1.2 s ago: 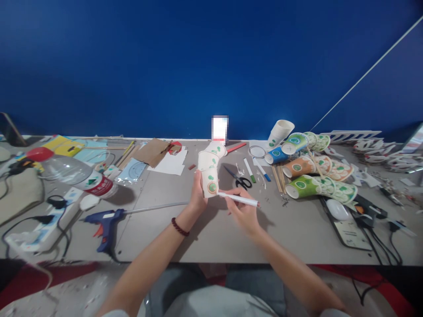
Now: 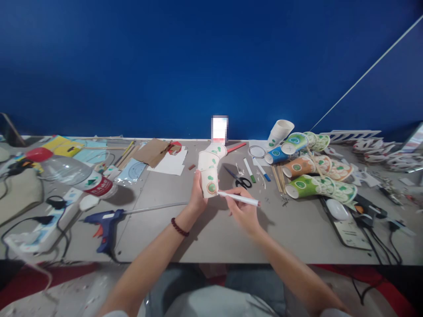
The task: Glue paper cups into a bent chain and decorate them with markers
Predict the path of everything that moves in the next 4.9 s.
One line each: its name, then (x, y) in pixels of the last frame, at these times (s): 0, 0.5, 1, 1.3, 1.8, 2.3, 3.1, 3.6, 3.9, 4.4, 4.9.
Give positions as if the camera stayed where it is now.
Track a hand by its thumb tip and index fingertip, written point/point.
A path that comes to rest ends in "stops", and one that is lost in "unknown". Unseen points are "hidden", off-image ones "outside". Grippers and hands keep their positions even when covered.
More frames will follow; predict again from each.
white marker: (239, 198) (238, 200) (241, 197) (239, 198) (240, 197) (240, 197) (241, 199) (247, 193) (250, 193) (250, 190) (249, 189)
left hand: (197, 167)/(212, 169) (197, 168)/(211, 169) (201, 169)/(212, 170) (202, 168)/(217, 172) (202, 169)/(217, 173) (202, 169)/(218, 173) (203, 169)/(216, 173) (207, 175)/(208, 169) (212, 176)/(212, 168) (216, 179)/(210, 168) (217, 180)/(211, 168)
right hand: (226, 196)/(225, 196) (225, 197)/(223, 196) (229, 195)/(229, 193) (228, 196)/(227, 193) (228, 196)/(228, 194) (228, 196)/(228, 194) (230, 196)/(229, 196) (236, 190)/(236, 187) (239, 188)/(240, 185) stops

